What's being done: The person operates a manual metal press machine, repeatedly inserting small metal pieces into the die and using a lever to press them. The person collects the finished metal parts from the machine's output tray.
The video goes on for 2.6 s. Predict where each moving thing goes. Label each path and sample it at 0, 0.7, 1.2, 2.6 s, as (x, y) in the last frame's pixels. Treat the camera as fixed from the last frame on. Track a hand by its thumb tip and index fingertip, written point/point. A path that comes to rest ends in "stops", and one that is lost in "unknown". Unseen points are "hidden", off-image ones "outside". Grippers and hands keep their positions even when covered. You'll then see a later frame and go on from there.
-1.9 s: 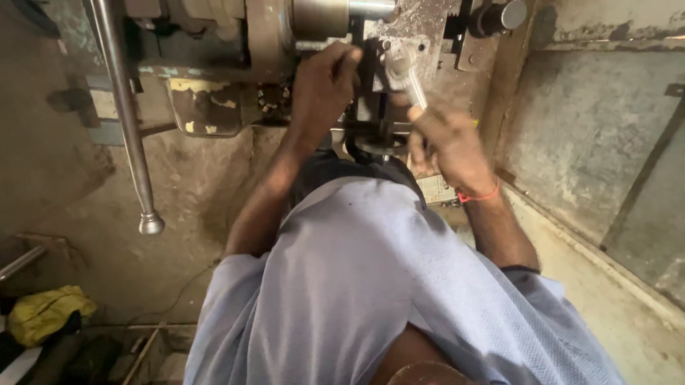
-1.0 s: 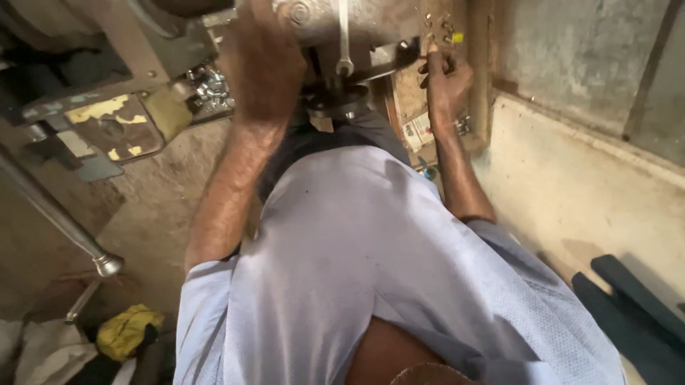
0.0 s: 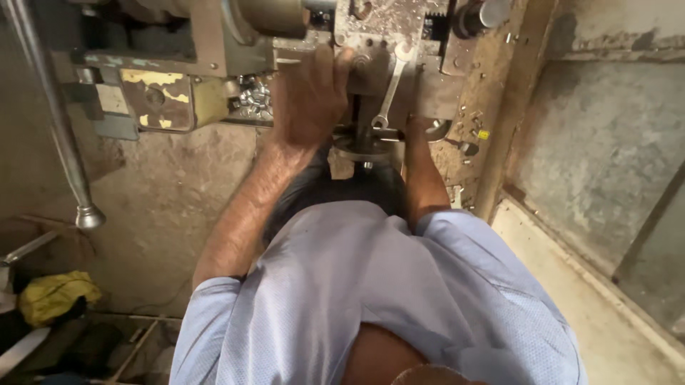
L-shaped metal hex key: hidden (428, 109) (353, 72) (303, 14)
left hand: (347, 58)/(331, 63) (307, 73)/(301, 37) (308, 61)/(304, 17) (314, 54)/(313, 13)
right hand: (401, 88)/(403, 92) (424, 122)/(430, 112) (367, 80)/(366, 62) (301, 23)/(308, 15)

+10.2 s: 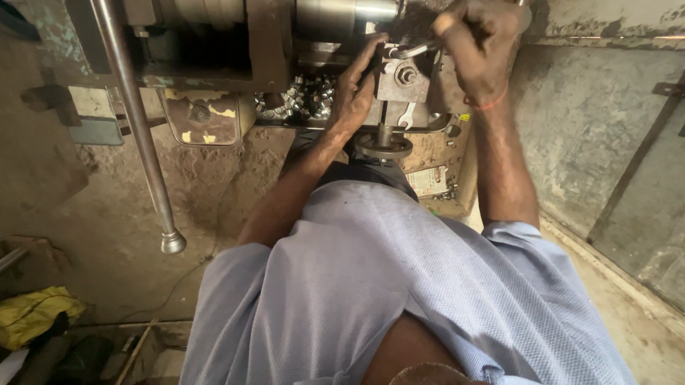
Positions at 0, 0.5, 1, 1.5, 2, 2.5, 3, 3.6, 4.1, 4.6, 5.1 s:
L-shaped metal hex key: (417, 50) (429, 47) (430, 43) (426, 46) (423, 34) (435, 36) (445, 38) (440, 40) (431, 42) (429, 45) (435, 44)
left hand: (380, 69)/(381, 37) (379, 68)/(382, 32) (383, 64)/(384, 24) (386, 54)/(383, 25) (357, 87)/(358, 72) (433, 225)/(341, 127) (414, 185)/(425, 178) (359, 120)/(366, 118) (381, 72)/(380, 47) (385, 65)/(384, 33) (381, 71)/(389, 34)
right hand: (453, 19)/(441, 31) (412, 57)/(427, 36) (421, 48)/(435, 32) (419, 50)/(430, 34) (411, 36)/(428, 17) (443, 47)/(452, 34) (437, 34)/(449, 26) (425, 42)/(439, 28) (414, 48)/(437, 33) (410, 59)/(435, 36) (420, 57)/(436, 41)

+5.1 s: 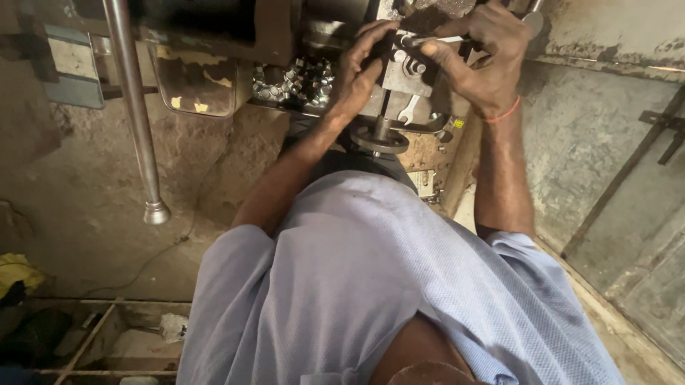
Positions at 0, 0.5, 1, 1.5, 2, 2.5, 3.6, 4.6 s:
L-shaped metal hex key: (442, 41) (442, 43) (438, 45) (436, 47) (436, 43) (439, 44) (447, 55) (451, 63)
right hand: (425, 52)/(443, 38) (423, 58)/(443, 44) (422, 60)/(437, 46) (428, 56)/(450, 48) (492, 14)/(461, 26) (474, 11)/(471, 32) (486, 15)/(483, 41) (433, 70)/(470, 52)

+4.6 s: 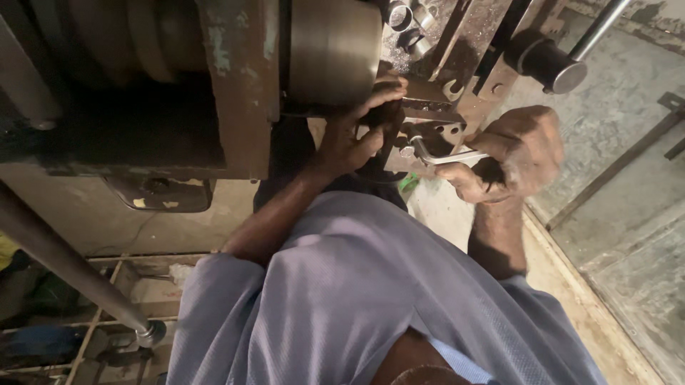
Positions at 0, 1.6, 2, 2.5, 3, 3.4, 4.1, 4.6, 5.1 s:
silver open-ended wrench: (423, 172) (423, 172) (423, 172) (423, 172) (423, 172) (423, 172) (460, 137) (460, 142) (484, 150)
L-shaped metal hex key: (452, 158) (444, 138) (475, 110) (471, 109) (469, 107) (467, 107) hidden hidden hidden
left hand: (380, 132)/(400, 93) (382, 116)/(399, 77) (397, 69)/(402, 39) (395, 77)/(407, 45) (414, 124)/(408, 107) (422, 118)/(422, 105) (428, 86)/(427, 72) (407, 83)/(422, 76) (361, 89)/(369, 58)
right hand: (430, 172)/(475, 139) (425, 150)/(471, 136) (464, 111)/(489, 107) unknown

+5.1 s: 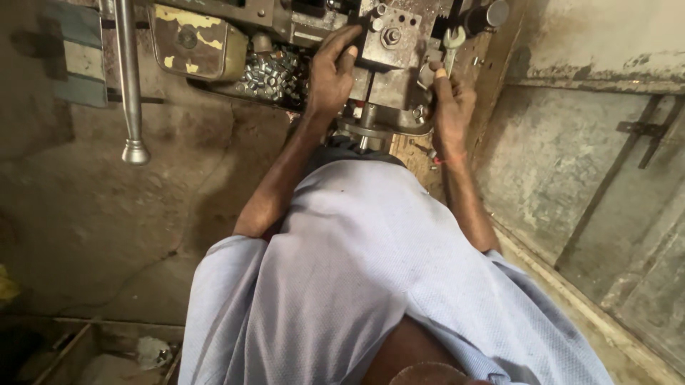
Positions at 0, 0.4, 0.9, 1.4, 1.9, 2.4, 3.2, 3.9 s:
silver open-ended wrench: (447, 66) (379, 73) (351, 70) (348, 68) (345, 58) (322, 71) (379, 72) (353, 63)
left hand: (352, 54)/(357, 28) (360, 72)/(362, 42) (336, 78)/(349, 47) (335, 52)/(339, 51) (310, 59)/(319, 53) (360, 87)/(357, 64) (376, 84)/(376, 45) (366, 67)/(367, 31)
right hand: (435, 79)/(426, 79) (377, 72)/(364, 79) (354, 66)/(346, 67) (335, 53)/(336, 70) (333, 28)/(327, 53) (328, 69)/(321, 90) (383, 62)/(373, 87) (346, 63)/(353, 75)

